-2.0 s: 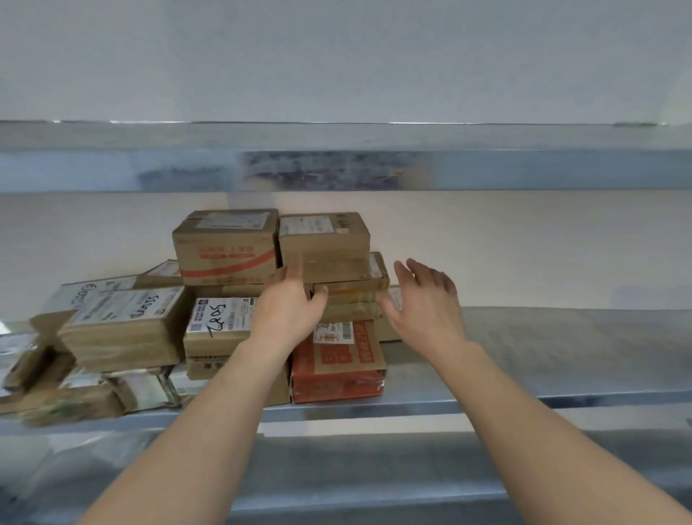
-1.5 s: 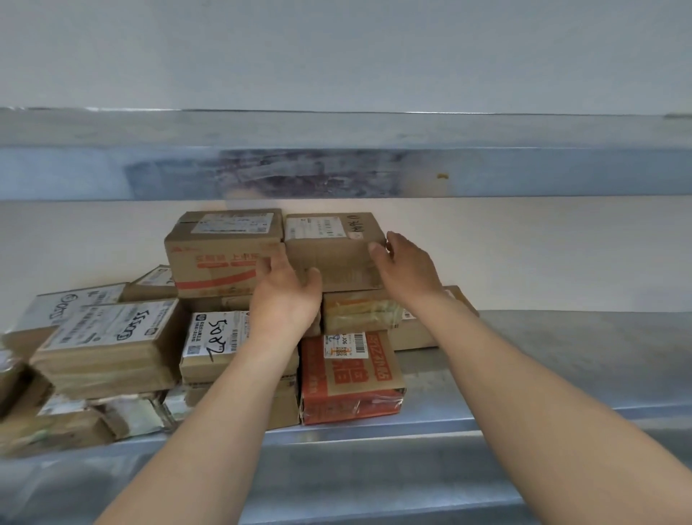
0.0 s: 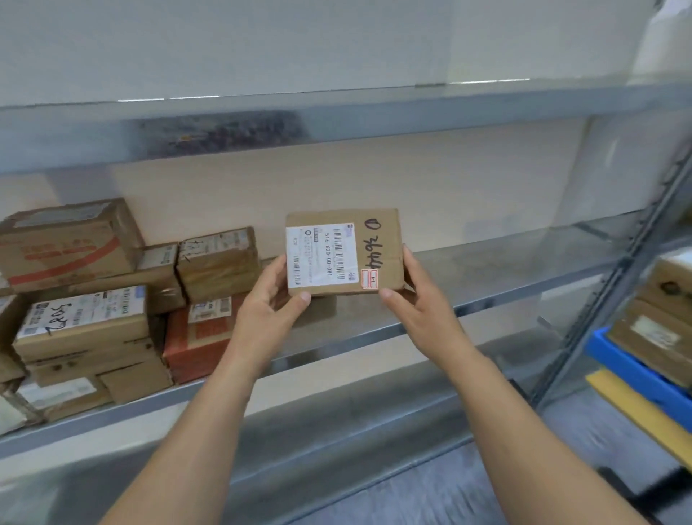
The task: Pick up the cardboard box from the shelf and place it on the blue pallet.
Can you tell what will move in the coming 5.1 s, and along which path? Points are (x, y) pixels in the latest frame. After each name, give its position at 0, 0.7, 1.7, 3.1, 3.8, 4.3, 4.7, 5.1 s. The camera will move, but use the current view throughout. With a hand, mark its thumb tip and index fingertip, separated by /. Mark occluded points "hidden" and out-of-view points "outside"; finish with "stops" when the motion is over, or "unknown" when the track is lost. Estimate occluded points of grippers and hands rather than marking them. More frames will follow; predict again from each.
cardboard box marked 3644: (344, 252) (632, 278) outside outside stops
left hand: (308, 295)/(297, 250) (561, 315)/(565, 253) outside outside outside outside outside (690, 365)/(653, 313)
right hand: (380, 290)/(389, 241) (663, 337)/outside outside outside outside outside outside outside

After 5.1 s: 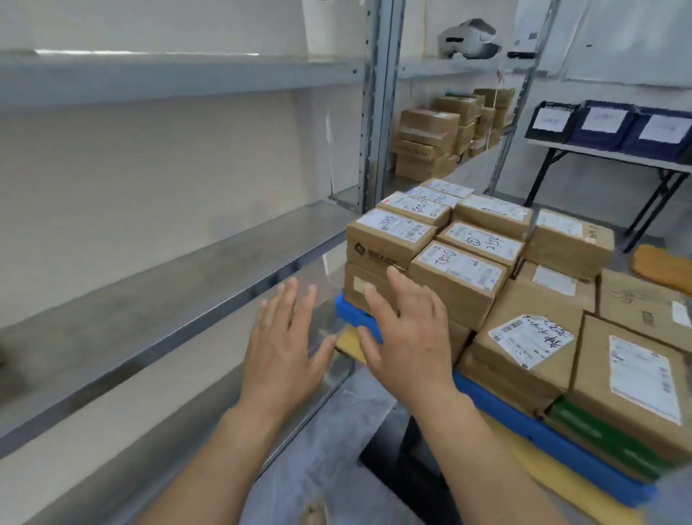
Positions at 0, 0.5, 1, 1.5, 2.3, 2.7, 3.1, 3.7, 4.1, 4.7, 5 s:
flat cardboard box marked 5082: hidden hidden outside outside outside hidden outside (90, 413) (299, 304) (476, 194) (570, 200)
left hand: (330, 334)/(310, 290) (89, 414)/(35, 365) outside unknown
right hand: (365, 329)/(374, 288) (115, 391)/(143, 326) outside outside outside outside outside (173, 420)/(198, 343) (333, 335)/(361, 280) (493, 233)/(527, 211) (589, 238)/(625, 217)

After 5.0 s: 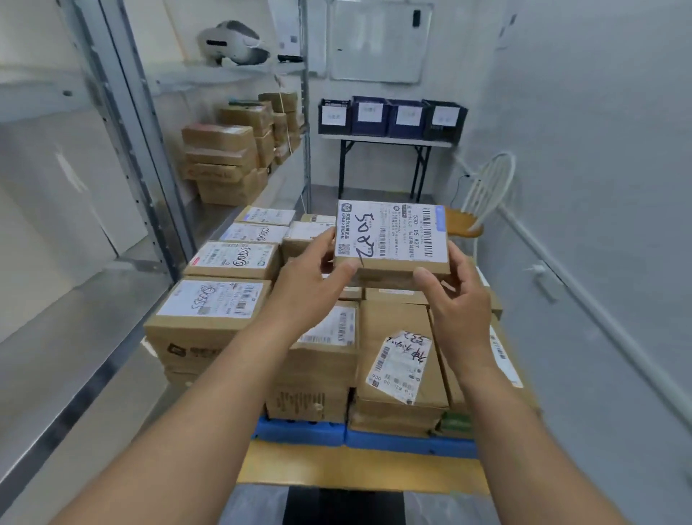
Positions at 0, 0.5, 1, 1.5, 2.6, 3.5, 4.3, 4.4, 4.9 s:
flat cardboard box marked 5082: (391, 240) (420, 265) (399, 265) (399, 263) stops
left hand: (356, 256)/(355, 223) (395, 261)/(392, 258) (382, 262)/(383, 260) (395, 262)/(387, 248) (193, 485)/(104, 483) unknown
right hand: (417, 270)/(436, 239) (442, 272)/(451, 258) (423, 273)/(425, 263) (421, 270)/(429, 263) (212, 479)/(202, 393) unknown

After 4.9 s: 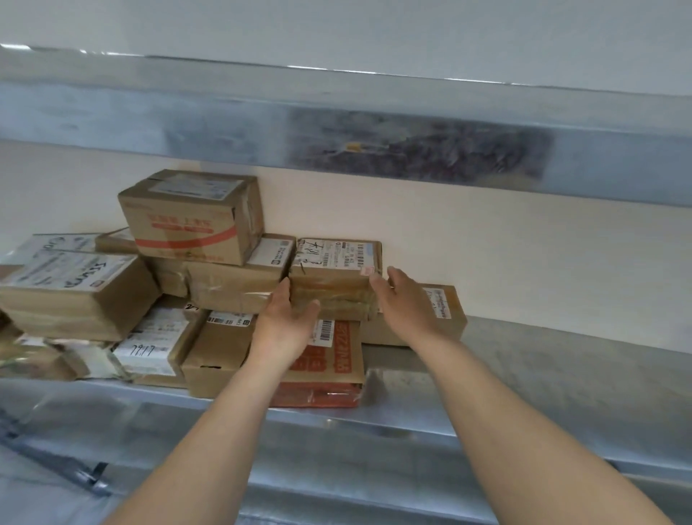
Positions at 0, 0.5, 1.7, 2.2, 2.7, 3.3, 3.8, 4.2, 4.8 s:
taped cardboard box with handwritten Chinese characters: (335, 277) (345, 290) (586, 451) outside hidden hidden hidden hidden hidden
left hand: (316, 299)/(305, 283) (307, 286)/(317, 289) (531, 509)/(527, 402) outside unknown
right hand: (369, 269)/(376, 284) (373, 289)/(380, 274) outside unknown

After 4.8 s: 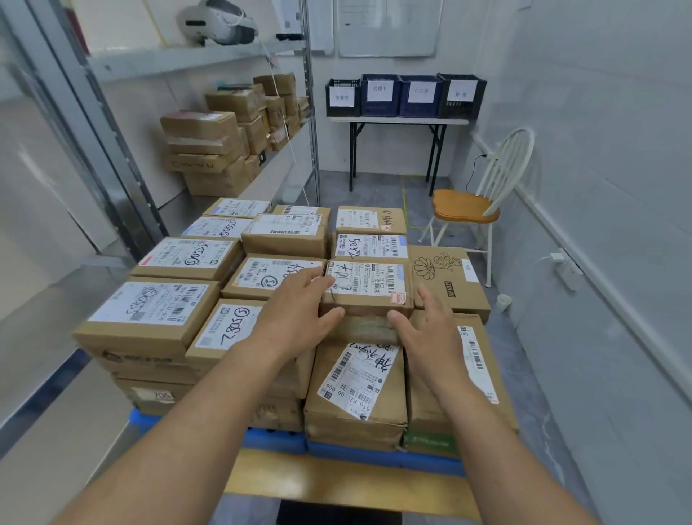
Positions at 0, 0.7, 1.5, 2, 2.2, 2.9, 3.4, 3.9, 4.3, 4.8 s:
left hand: (343, 302)/(333, 266) outside/(182, 465) unknown
right hand: (388, 309)/(413, 279) (257, 490)/(259, 438) unknown

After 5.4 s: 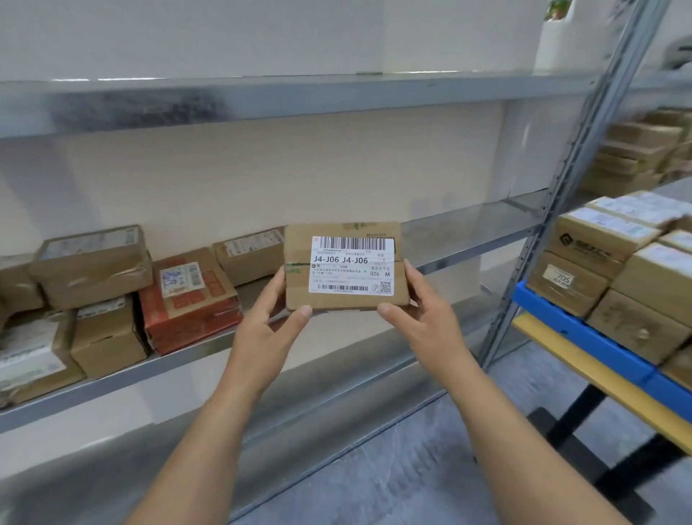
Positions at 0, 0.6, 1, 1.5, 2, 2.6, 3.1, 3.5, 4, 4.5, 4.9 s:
cardboard box with red stripe, labelled J4-J06: (345, 266) (452, 251) (523, 248) (675, 286) outside outside outside outside outside outside hidden
left hand: (308, 308)/(290, 260) (416, 271)/(409, 232) (479, 259)/(478, 222) (616, 288)/(621, 250) outside outside outside outside (589, 303)/(578, 295) (472, 295)/(452, 265) (398, 319)/(368, 282)
right hand: (378, 305)/(392, 258) (479, 284)/(506, 243) (541, 280)/(577, 243) outside outside outside outside outside (612, 324)/(621, 307) (485, 291)/(499, 272) (416, 312)/(427, 279)

